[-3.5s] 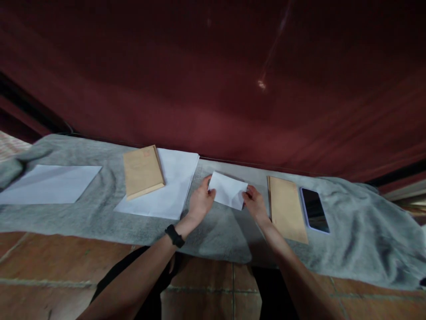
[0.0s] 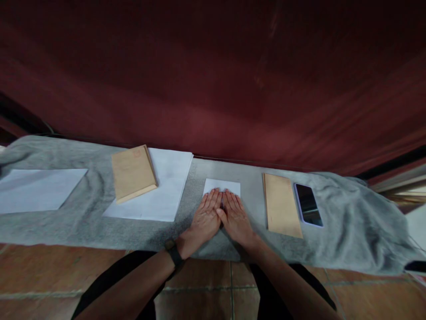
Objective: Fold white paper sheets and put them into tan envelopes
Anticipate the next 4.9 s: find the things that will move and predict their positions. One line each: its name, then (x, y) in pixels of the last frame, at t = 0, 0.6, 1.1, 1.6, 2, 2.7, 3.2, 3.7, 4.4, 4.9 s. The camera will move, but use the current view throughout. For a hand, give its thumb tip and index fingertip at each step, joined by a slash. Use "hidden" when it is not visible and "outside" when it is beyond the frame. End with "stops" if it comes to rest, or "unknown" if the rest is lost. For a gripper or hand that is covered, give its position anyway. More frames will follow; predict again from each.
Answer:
left hand: (217, 211)/(221, 194) (219, 210)/(212, 192) (216, 209)/(207, 190) (218, 219)/(222, 201) (220, 218)/(211, 199) (230, 223)/(231, 205) (225, 215)/(225, 200) (215, 198)/(208, 185) (219, 197)/(221, 184) (216, 194)/(212, 181)
right hand: (219, 211)/(222, 195) (225, 212)/(234, 194) (230, 211)/(239, 194) (217, 220)/(222, 201) (225, 216)/(231, 199) (233, 209)/(233, 198) (226, 209)/(227, 195) (228, 206)/(235, 192) (225, 197)/(229, 186) (229, 198)/(237, 185)

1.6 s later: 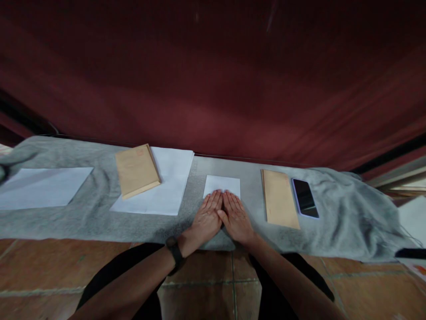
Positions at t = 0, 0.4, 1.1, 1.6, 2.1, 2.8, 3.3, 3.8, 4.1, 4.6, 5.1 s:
left hand: (219, 213)/(223, 196) (221, 212)/(212, 194) (230, 216)/(231, 199) (225, 209)/(226, 195) (216, 193)/(209, 181) (220, 192)/(221, 180) (217, 189)/(213, 177) (221, 190)/(211, 177) (214, 189)/(211, 177) (216, 190)/(213, 176) (235, 212)/(232, 194)
right hand: (219, 213)/(222, 196) (226, 209)/(231, 194) (233, 202)/(233, 193) (226, 202)/(227, 190) (228, 200)/(234, 187) (225, 192)/(229, 182) (229, 193)/(237, 181) (230, 193)/(239, 182) (235, 193)/(239, 181) (240, 194)/(240, 183) (240, 195)/(241, 183)

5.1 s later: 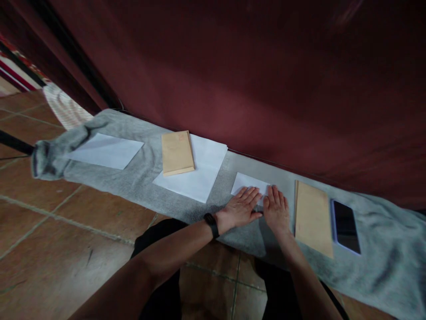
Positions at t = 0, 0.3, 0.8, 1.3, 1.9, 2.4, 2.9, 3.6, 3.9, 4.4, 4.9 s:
small folded white paper: (250, 188) (249, 189) (252, 189) (251, 188) (251, 187) (270, 179) (254, 190) (250, 193) stops
left hand: (261, 216)/(260, 196) (260, 214)/(259, 195) (247, 202)/(249, 188) (238, 191)/(236, 179) (240, 184)/(237, 170) (251, 187)/(246, 178) unknown
right hand: (267, 200)/(270, 188) (264, 199)/(266, 186) (255, 205)/(260, 191) (258, 204)/(266, 192) (253, 204)/(266, 190) (271, 189)/(259, 188) (275, 194)/(274, 192) (268, 200)/(266, 192) (267, 201)/(268, 193) (256, 200)/(257, 189) (255, 203)/(262, 191)

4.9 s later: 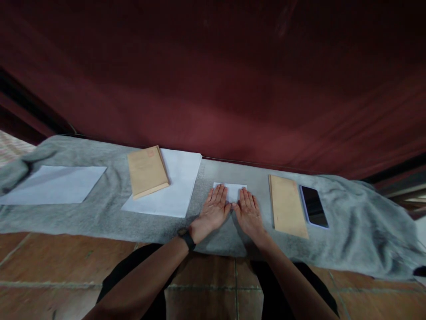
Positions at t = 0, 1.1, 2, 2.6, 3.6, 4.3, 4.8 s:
left hand: (228, 204)/(226, 190) (232, 203)/(237, 189) (227, 207)/(223, 189) (226, 206)/(227, 191) (224, 210)/(218, 191) (228, 219)/(226, 200) (229, 208)/(230, 193)
right hand: (235, 206)/(241, 192) (235, 197)/(236, 187) (243, 202)/(247, 190) (244, 204)/(246, 192) (237, 214)/(242, 197) (233, 223)/(238, 203) (235, 208)/(234, 194)

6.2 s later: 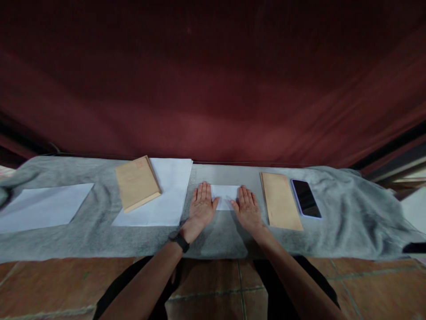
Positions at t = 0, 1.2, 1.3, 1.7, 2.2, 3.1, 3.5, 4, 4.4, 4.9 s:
small folded white paper: (224, 197) (222, 198) (223, 200) (225, 198) (236, 188) (226, 197) stops
left hand: (216, 199)/(209, 184) (207, 190)/(204, 185) (208, 190)/(205, 186) (212, 193)/(212, 186) (225, 199)/(222, 188) (213, 201)/(214, 190) (229, 207)/(228, 194) (223, 207)/(223, 192) (218, 210)/(219, 195) (209, 210)/(220, 202)
right hand: (233, 202)/(240, 189) (216, 215)/(225, 197) (215, 215)/(225, 197) (217, 214)/(221, 194) (244, 187)/(240, 185) (243, 198)/(239, 191) (241, 196)/(238, 190) (227, 206)/(229, 192) (231, 206)/(236, 192) (230, 207)/(236, 194)

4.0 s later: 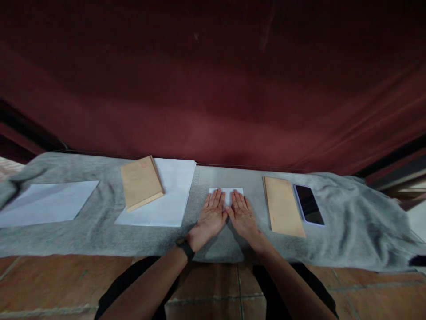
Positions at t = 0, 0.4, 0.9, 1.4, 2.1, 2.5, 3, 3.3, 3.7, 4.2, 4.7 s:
left hand: (225, 210)/(225, 194) (220, 213)/(221, 197) (211, 212)/(222, 204) (222, 212)/(224, 198) (225, 213)/(214, 194) (226, 214)/(219, 195) (229, 221)/(224, 199) (229, 229)/(227, 206) (227, 228)/(228, 212) (219, 213)/(220, 198) (218, 203)/(218, 190)
right hand: (229, 208)/(231, 195) (232, 209)/(238, 195) (232, 210)/(238, 197) (225, 211)/(225, 198) (231, 213)/(237, 196) (235, 212)/(240, 197) (227, 209)/(222, 197) (226, 204)/(221, 195) (225, 204)/(221, 195) (225, 218)/(222, 204) (228, 228)/(223, 213)

